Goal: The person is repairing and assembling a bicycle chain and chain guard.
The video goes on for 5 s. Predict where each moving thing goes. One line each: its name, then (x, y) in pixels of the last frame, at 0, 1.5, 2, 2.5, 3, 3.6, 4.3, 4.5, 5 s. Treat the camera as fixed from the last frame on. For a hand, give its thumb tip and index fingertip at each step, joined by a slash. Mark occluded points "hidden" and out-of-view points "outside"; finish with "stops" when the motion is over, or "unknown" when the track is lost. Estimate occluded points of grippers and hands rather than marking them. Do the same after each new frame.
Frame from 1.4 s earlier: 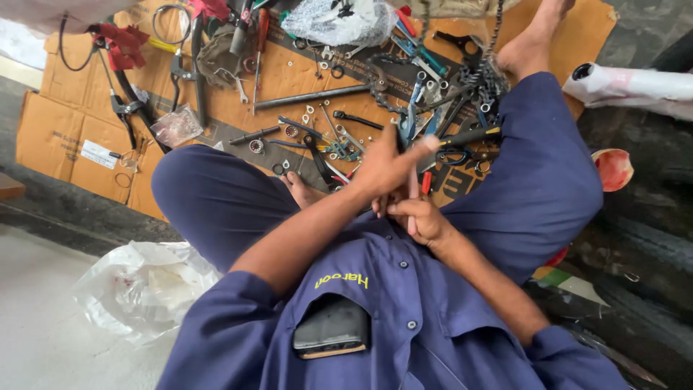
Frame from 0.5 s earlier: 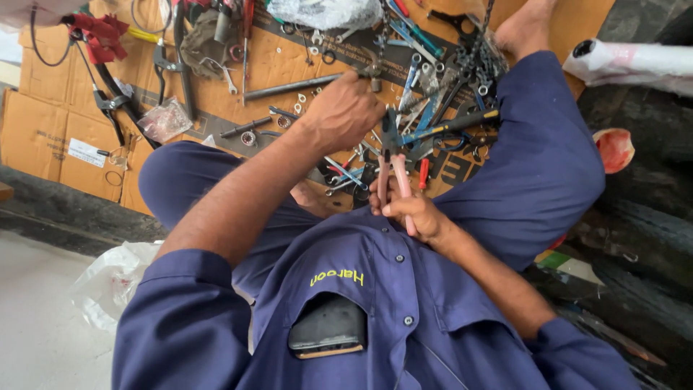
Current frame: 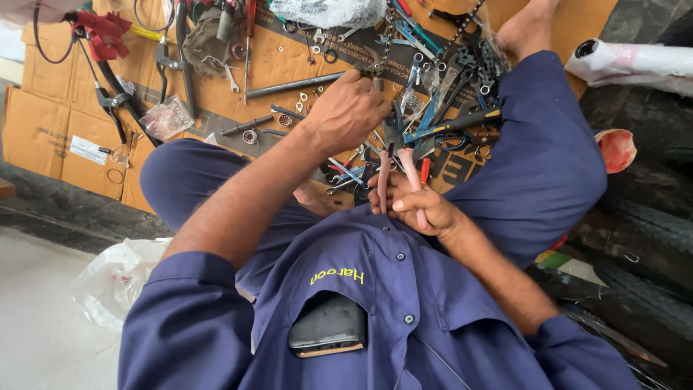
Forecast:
pink-handled pliers: (396, 157) (404, 141) (402, 139) (398, 143) (382, 166) (364, 186) stops
bicycle chain: (377, 71) (372, 80) (370, 77) (361, 81) (340, 79) (303, 82) (345, 103) (344, 107) (341, 111)
left hand: (371, 118)/(374, 112) (376, 101)/(370, 92) (367, 111)/(375, 90) (366, 113)/(366, 105) (351, 128)/(351, 113) (320, 138)/(314, 118) (337, 123)/(331, 110) (339, 123)/(330, 114) (337, 125)/(327, 120)
right hand: (400, 207)/(372, 183) (401, 169)/(404, 161) (396, 173)/(414, 150) (404, 161)/(416, 147) (376, 161)/(390, 151) (376, 127)/(375, 120) (360, 115)/(361, 103) (355, 118)/(355, 104) (353, 123)/(345, 113)

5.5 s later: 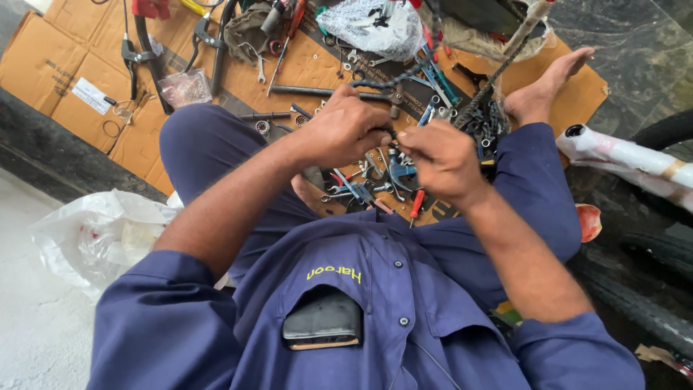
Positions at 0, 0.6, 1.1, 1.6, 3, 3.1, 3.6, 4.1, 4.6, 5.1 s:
bicycle chain: (394, 134) (391, 143) (400, 152) (416, 134) (403, 132) (404, 129) (403, 127) (418, 79) (410, 88) (420, 72)
steel rod tool with block head: (325, 92) (325, 92) (325, 92) (325, 92) (325, 92) (440, 69) (400, 89) (541, 77) (506, 99) (499, 144)
left hand: (387, 143)/(379, 135) (385, 150)/(374, 143) (396, 162)/(392, 148) (414, 139)/(412, 131) (387, 138)/(400, 129) (388, 136)/(400, 125) (385, 135)/(399, 123) (414, 101)/(419, 90) (399, 94)/(400, 84) (412, 94)/(413, 85)
right hand: (405, 149)/(402, 141) (404, 156)/(397, 147) (410, 160)/(408, 151) (418, 142)/(420, 133) (386, 128)/(386, 125) (391, 131)/(392, 129) (373, 134)/(398, 129) (399, 111)/(415, 100) (388, 119)/(409, 101) (398, 119)/(422, 106)

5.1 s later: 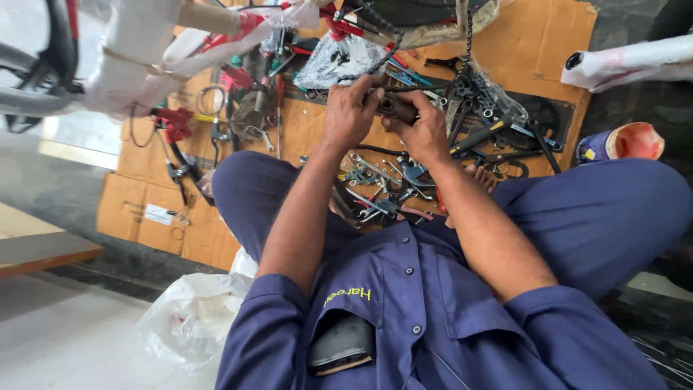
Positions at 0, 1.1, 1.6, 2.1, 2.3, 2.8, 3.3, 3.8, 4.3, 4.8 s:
bicycle chain: (379, 70) (374, 67) (386, 68) (405, 90) (406, 96) (407, 102) (275, 104) (283, 133) (394, 103) (396, 102)
steel rod tool with block head: (395, 107) (399, 87) (392, 102) (394, 121) stops
left hand: (381, 92)/(379, 84) (378, 94)/(371, 87) (386, 78)/(381, 72) (399, 109)/(403, 99) (399, 118)/(406, 101) (396, 108)/(398, 84) (254, 179)/(250, 160) (365, 132)/(369, 115) (382, 112)/(381, 102) (388, 109)/(385, 100)
right hand: (381, 120)/(398, 97) (393, 88)/(399, 74) (397, 96)/(405, 79) (406, 102)/(431, 76) (412, 109)/(412, 89) (415, 108)/(418, 100) (539, 205)/(539, 192) (429, 151)/(426, 139) (411, 109)/(412, 99) (408, 106)/(407, 97)

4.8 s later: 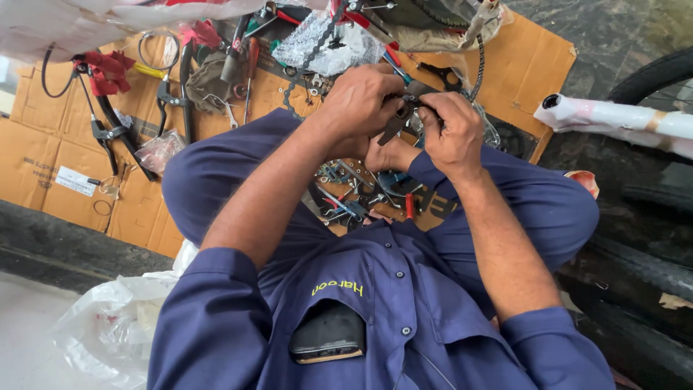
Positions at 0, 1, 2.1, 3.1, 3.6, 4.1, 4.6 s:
left hand: (400, 105)/(398, 95) (403, 107)/(411, 91) (399, 100)/(391, 103) (407, 106)/(413, 91) (397, 107)/(389, 104) (402, 98)/(393, 94) (402, 102)/(392, 97)
right hand: (425, 107)/(426, 98) (428, 107)/(424, 100) (425, 112)/(421, 102) (419, 111)/(422, 99) (417, 110)/(420, 106) (414, 111)/(420, 108) (416, 112)/(420, 112)

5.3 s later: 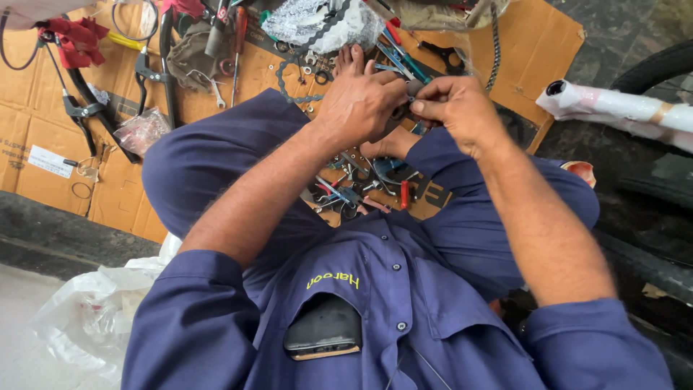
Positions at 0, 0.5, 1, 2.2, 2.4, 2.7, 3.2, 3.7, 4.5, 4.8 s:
blue claw hammer: hidden hidden hidden hidden hidden hidden hidden hidden (631, 152) (536, 118)
left hand: (400, 99)/(393, 94) (402, 99)/(393, 93) (404, 93)/(400, 86) (418, 120)/(424, 134) (416, 116)/(418, 137) (415, 114)/(419, 134) (412, 114)/(415, 135) (404, 117)/(409, 142) (401, 103)/(404, 123) (401, 104)/(405, 126)
right hand: (414, 103)/(414, 101) (416, 101)/(420, 99) (419, 101)/(420, 97) (415, 96)/(421, 95) (414, 98)/(418, 100) (420, 93)/(423, 94) (562, 122)/(564, 122) (517, 149)/(517, 148) (618, 176)/(625, 183) (532, 162)/(548, 125)

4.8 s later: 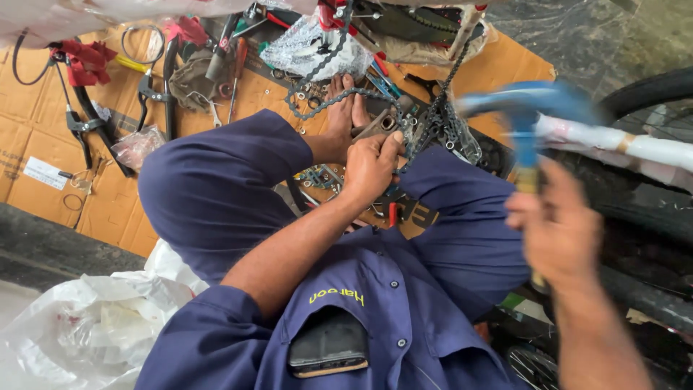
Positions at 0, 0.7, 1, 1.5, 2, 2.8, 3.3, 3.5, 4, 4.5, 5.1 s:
bicycle chain: (402, 125) (397, 122) (396, 121) (395, 122) (401, 131) (421, 165) (420, 144) (419, 150) (401, 161) (397, 162) (410, 105)
blue claw hammer: (526, 152) (502, 134) (501, 130) (458, 142) (598, 168) hidden hidden hidden hidden hidden hidden
left hand: (399, 134)/(402, 154) (397, 132)/(399, 153) (393, 132)/(397, 153) (394, 131)/(398, 151) (398, 133)/(403, 153) (419, 156)/(415, 165) (413, 191)/(410, 178) (414, 134)/(436, 107) (383, 164)/(381, 154) (369, 162)/(368, 159) (398, 92)/(385, 91)
right hand: (524, 192)/(537, 158) (492, 174)/(524, 139) (486, 170)/(511, 134) (464, 174)/(482, 142) (582, 191)/(617, 172) (569, 230)/(574, 224) (418, 148)/(418, 145) (421, 161)/(418, 151) (420, 174)/(418, 161) (423, 184)/(419, 175) (417, 120)/(422, 111)

